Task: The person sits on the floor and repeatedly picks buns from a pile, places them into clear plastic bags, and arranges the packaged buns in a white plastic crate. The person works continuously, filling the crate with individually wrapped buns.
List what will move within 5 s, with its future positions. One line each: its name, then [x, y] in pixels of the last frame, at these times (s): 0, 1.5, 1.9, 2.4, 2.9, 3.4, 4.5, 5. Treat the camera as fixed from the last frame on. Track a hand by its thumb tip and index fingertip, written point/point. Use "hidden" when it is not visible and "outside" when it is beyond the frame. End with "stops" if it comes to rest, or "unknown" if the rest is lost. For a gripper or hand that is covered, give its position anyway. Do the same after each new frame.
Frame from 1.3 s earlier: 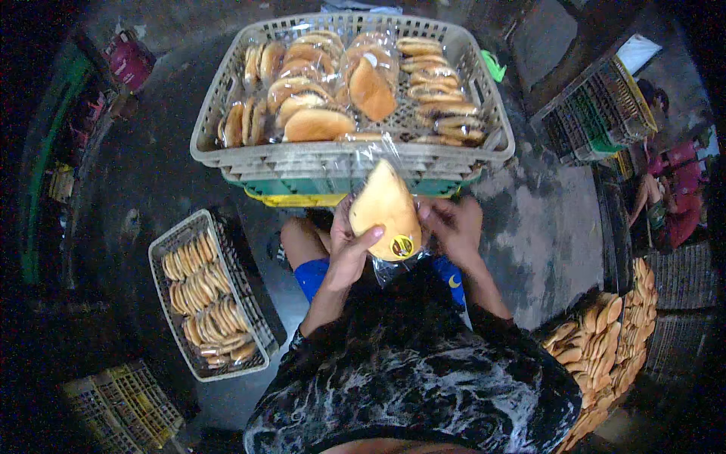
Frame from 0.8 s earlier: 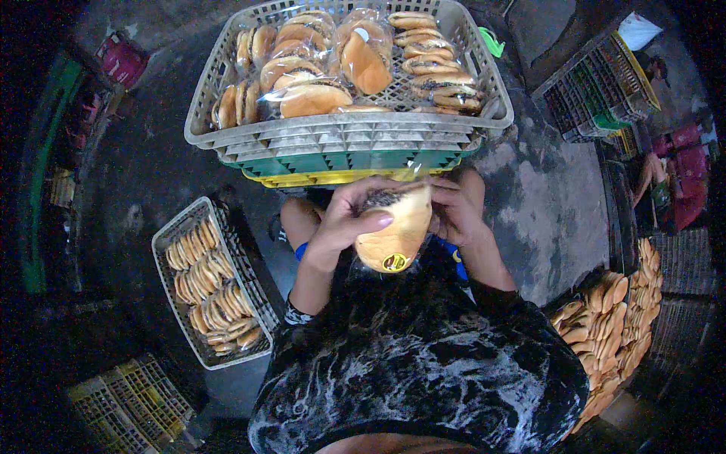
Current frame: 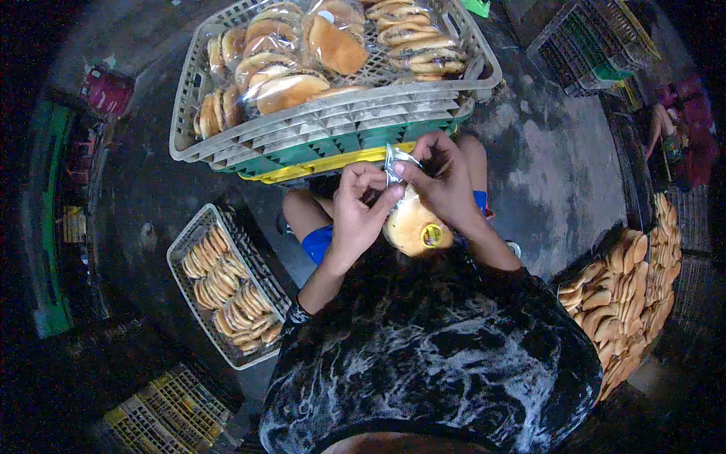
bagged bun with yellow sticker: [416, 222] [403, 191] [413, 181] [366, 65] [332, 47] stops
bagged bun with yellow sticker: [340, 91] [340, 91] [340, 91] [346, 92] [351, 93] [389, 81] [389, 207] [396, 210]
left hand: [391, 184]/[386, 171] [381, 165]/[385, 164] [410, 177]/[401, 163] [339, 40]/[339, 40] [367, 81]/[367, 69] [373, 113]/[360, 79] [344, 161]/[352, 144] [383, 198]/[387, 166]
right hand: [398, 169]/[404, 165] [495, 208]/[495, 210] [421, 162]/[414, 153] [419, 93]/[423, 72] [328, 31]/[315, 17] [426, 124]/[440, 80] [413, 175]/[410, 174] [417, 172]/[412, 177]

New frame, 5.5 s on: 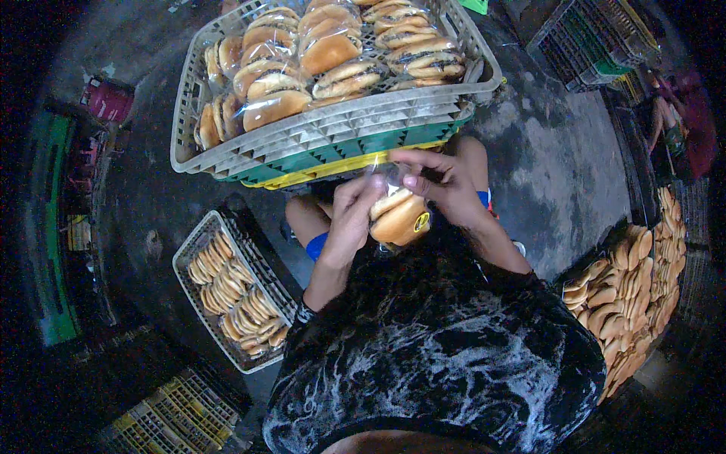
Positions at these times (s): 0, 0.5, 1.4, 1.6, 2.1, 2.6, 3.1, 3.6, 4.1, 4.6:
bagged bun with yellow sticker: [399, 217] [415, 222] [441, 186] [420, 190] [433, 177] [355, 20] [334, 27] [332, 38] stops
bagged bun with yellow sticker: hidden hidden hidden hidden hidden hidden hidden [464, 101] [437, 183] [402, 216]
left hand: [378, 180]/[385, 179] [403, 191]/[399, 187] [425, 159]/[424, 161] [392, 164]/[396, 167] [421, 166]/[416, 163] outside/[318, 6] [351, 51]/[347, 31] [421, 152]/[444, 116] [380, 195]/[374, 158] [388, 185]/[389, 164]
right hand: [400, 180]/[398, 176] [411, 184]/[412, 178] [474, 211]/[476, 208] [488, 207]/[489, 211] [432, 160]/[426, 155] [427, 144]/[427, 126] [455, 186]/[450, 176] [480, 133]/[452, 115] [456, 163]/[450, 171] [418, 169]/[410, 162]

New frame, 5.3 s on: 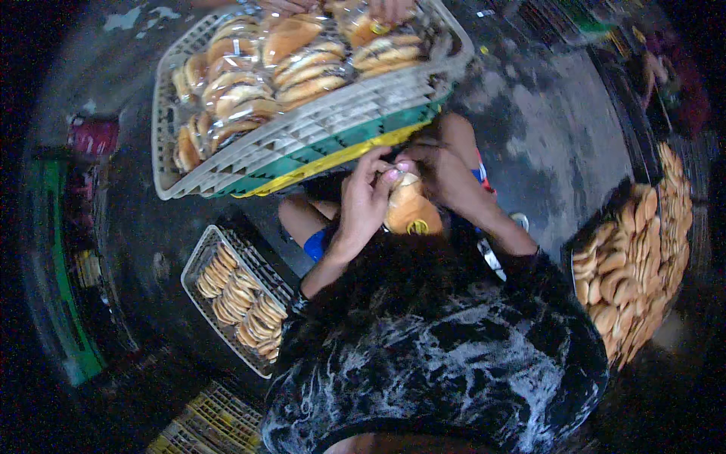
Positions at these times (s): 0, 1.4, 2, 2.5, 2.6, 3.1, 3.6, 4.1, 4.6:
bagged bun with yellow sticker: [411, 207] [397, 175] [365, 153] [296, 26] [295, 26] [287, 23] stops
bagged bun with yellow sticker: hidden hidden hidden [370, 50] [370, 49] [395, 143] [395, 201] [395, 204] [423, 197]
left hand: [396, 170]/[390, 165] [374, 157]/[377, 155] [333, 132]/[333, 132] [309, 22]/[299, 9] [307, 24]/[291, 6] [345, 173]/[336, 120] [367, 189]/[377, 156] [368, 174]/[375, 175] [396, 159]/[387, 155]
right hand: [404, 169]/[404, 160] [486, 171]/[484, 171] [352, 134]/[343, 127] [358, 54]/[381, 47] [362, 50]/[384, 45] [416, 148]/[411, 118] [427, 163]/[412, 169] [392, 168]/[388, 158] [402, 152]/[404, 146]

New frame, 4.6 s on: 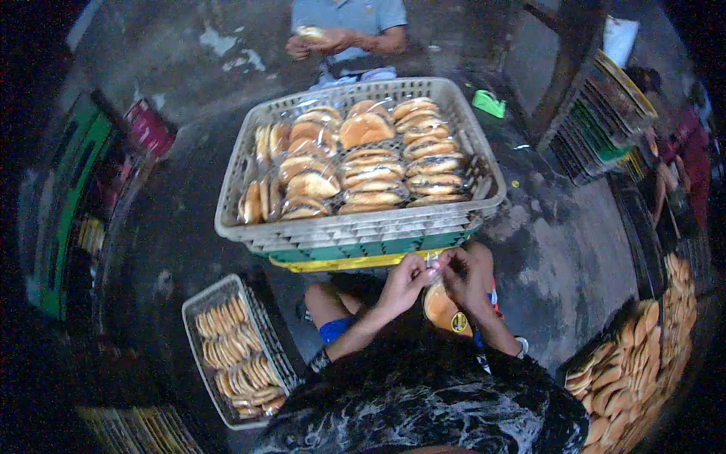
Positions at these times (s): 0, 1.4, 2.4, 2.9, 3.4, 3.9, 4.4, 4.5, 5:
bagged bun with yellow sticker: [447, 306] [441, 278] [409, 174] [378, 125] [372, 119] stops
bagged bun with yellow sticker: hidden hidden hidden [431, 181] [445, 212] [442, 267] [420, 312] stops
left hand: [432, 273]/[425, 269] [426, 254]/[428, 253] [380, 149]/[382, 140] [375, 131]/[370, 103] [411, 235]/[403, 194] [405, 287]/[386, 252] [412, 305]/[419, 276] [415, 302]/[417, 271] [418, 274]/[419, 272]
right hand: [438, 268]/[440, 264] [497, 315]/[503, 315] [432, 210]/[436, 196] [429, 181]/[444, 179] [470, 229]/[464, 210] [457, 276]/[453, 281] [438, 275]/[433, 281] [430, 272]/[425, 272] [430, 277]/[424, 268]

